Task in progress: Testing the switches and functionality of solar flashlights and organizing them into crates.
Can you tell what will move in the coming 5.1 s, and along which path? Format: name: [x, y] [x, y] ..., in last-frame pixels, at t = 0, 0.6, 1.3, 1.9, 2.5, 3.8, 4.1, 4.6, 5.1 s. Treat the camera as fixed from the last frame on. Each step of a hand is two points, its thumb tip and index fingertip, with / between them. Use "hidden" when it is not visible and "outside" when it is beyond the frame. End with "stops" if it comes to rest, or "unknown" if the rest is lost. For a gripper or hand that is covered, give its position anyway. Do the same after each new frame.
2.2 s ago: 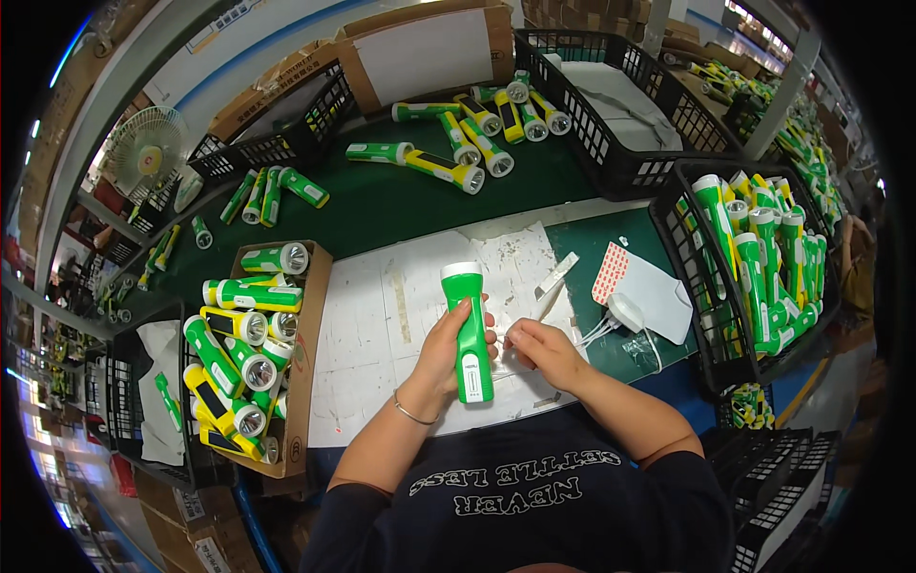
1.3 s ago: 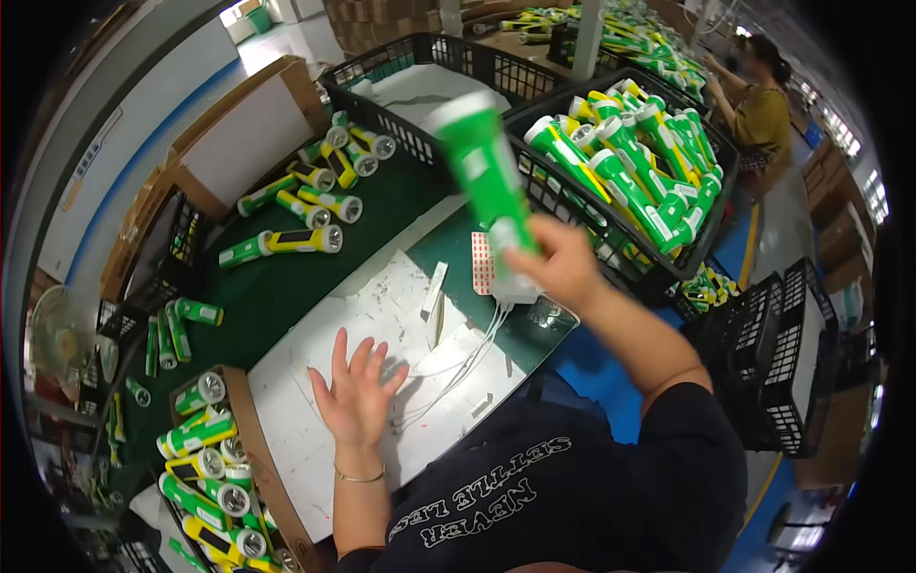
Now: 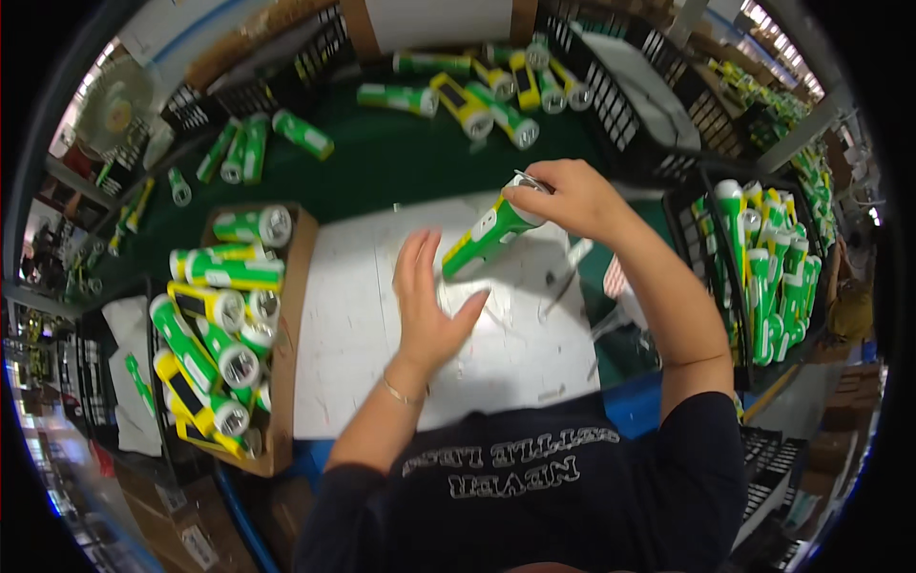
green and yellow solar flashlight: [491, 233] [464, 307] [469, 306] [464, 313] [480, 324] [468, 296] [460, 330] [503, 391] [484, 347]
left hand: [475, 294]/[440, 242] [454, 273]/[477, 277] [455, 272]/[475, 272] [478, 295]/[472, 278] [430, 366]/[429, 332] [462, 324]/[444, 274] [451, 335]/[478, 307] [481, 388]/[535, 393] [475, 319]/[509, 338]
right hand: [509, 194]/[536, 199] [511, 285]/[512, 286] [491, 341]/[498, 337] [499, 301]/[533, 308] [536, 337]/[520, 276] [497, 315]/[499, 316] [528, 261]/[522, 259] [509, 329]/[506, 324] [545, 245]/[520, 264]

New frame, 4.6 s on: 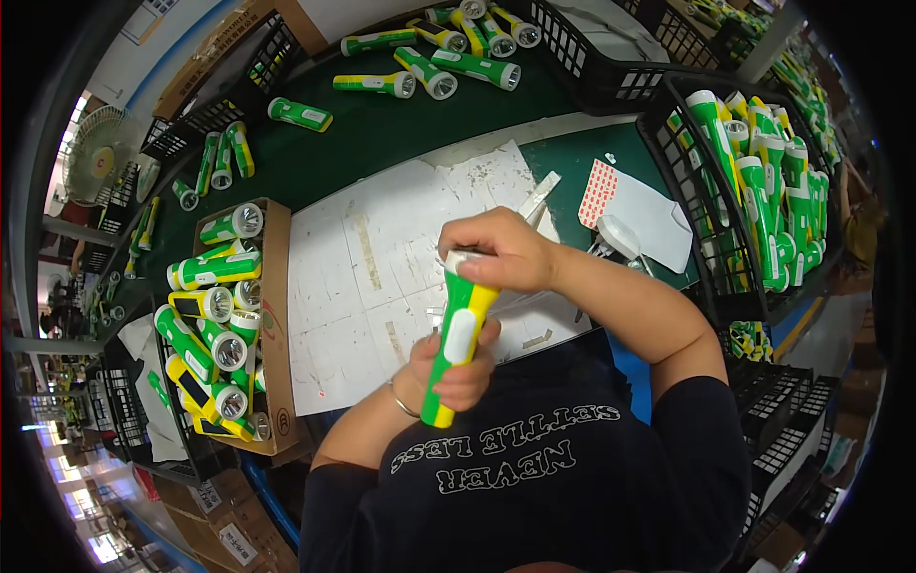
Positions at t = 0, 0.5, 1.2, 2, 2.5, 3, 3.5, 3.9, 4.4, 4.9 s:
green and yellow solar flashlight: [459, 338] [451, 298] [439, 268] [787, 200] hidden hidden hidden hidden hidden hidden
green and yellow solar flashlight: [477, 67] [477, 67] [477, 67] [477, 67] [502, 74] [574, 72] [463, 265] [448, 252] [458, 252] [439, 245]
left hand: [429, 335]/[492, 336] [434, 270]/[477, 286] [411, 243]/[451, 249] [377, 222]/[413, 199] [390, 229]/[408, 209] [409, 213]/[420, 194] [420, 231]/[458, 233] [400, 218]/[438, 227] [409, 223]/[434, 223] [414, 225]/[417, 214]
right hand: [452, 270]/[457, 268] [487, 180]/[473, 208] [479, 297]/[494, 303] [785, 229]/[788, 249] [534, 98]/[552, 75] [556, 50]/[558, 28] [449, 212]/[444, 181] [473, 235]/[477, 232] [456, 285]/[463, 280] [432, 271]/[468, 264]

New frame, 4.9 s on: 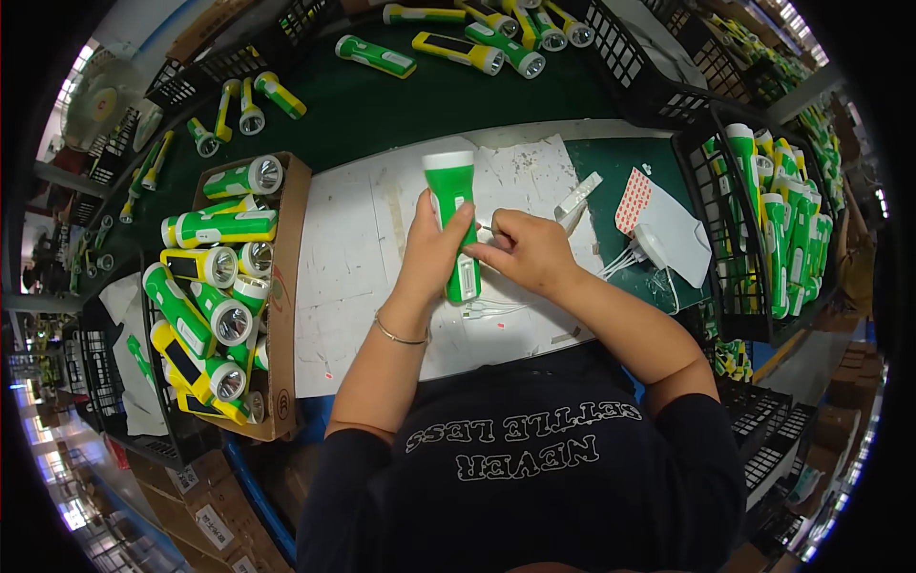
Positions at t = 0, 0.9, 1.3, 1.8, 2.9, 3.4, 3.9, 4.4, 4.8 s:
green and yellow solar flashlight: [455, 228] [462, 260] [426, 256] [473, 226] [820, 200] hidden hidden hidden hidden
green and yellow solar flashlight: [458, 52] [458, 52] [458, 52] [458, 52] [458, 52] [458, 52] [483, 46] [484, 217] [465, 233]
left hand: [464, 204]/[462, 192] [442, 304]/[434, 264] [454, 276]/[424, 219] [485, 260]/[460, 195] [461, 205]/[456, 174] [448, 206]/[443, 182] [457, 212]/[455, 189] [497, 234]/[487, 201] [447, 199]/[476, 212]
right hand: [474, 255]/[511, 252] [507, 271]/[489, 208] [481, 247]/[483, 237] [504, 241]/[506, 241] [808, 212]/[821, 230] [604, 75]/[614, 56] [506, 77]/[521, 51] [511, 152]/[518, 170] [528, 221]/[526, 234]

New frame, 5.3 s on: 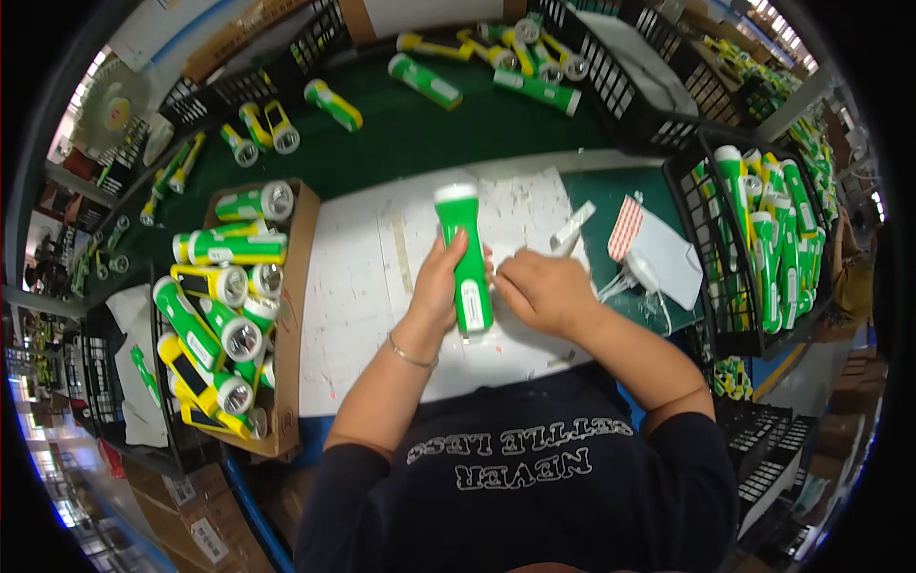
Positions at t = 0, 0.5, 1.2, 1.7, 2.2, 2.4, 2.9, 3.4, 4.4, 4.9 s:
green and yellow solar flashlight: [465, 261] [458, 251] [462, 278] [477, 289] [449, 280] [454, 270] [471, 263] [435, 259] [512, 295] [820, 214]
left hand: [459, 232]/[471, 232] [430, 223]/[464, 227] [480, 268]/[471, 255] [426, 330]/[423, 299] [463, 314]/[435, 277] [469, 311]/[436, 272] [471, 301]/[450, 255] [458, 294]/[429, 259] [498, 349]/[488, 291] [396, 403]/[392, 394]
right hand: [500, 286]/[507, 283] [492, 325]/[506, 321] [516, 250]/[525, 239] [531, 298]/[519, 242] [475, 293]/[481, 273] [497, 277]/[494, 271] [500, 273]/[498, 273] [514, 298]/[516, 289] [545, 242]/[542, 253] [837, 252]/[820, 256]

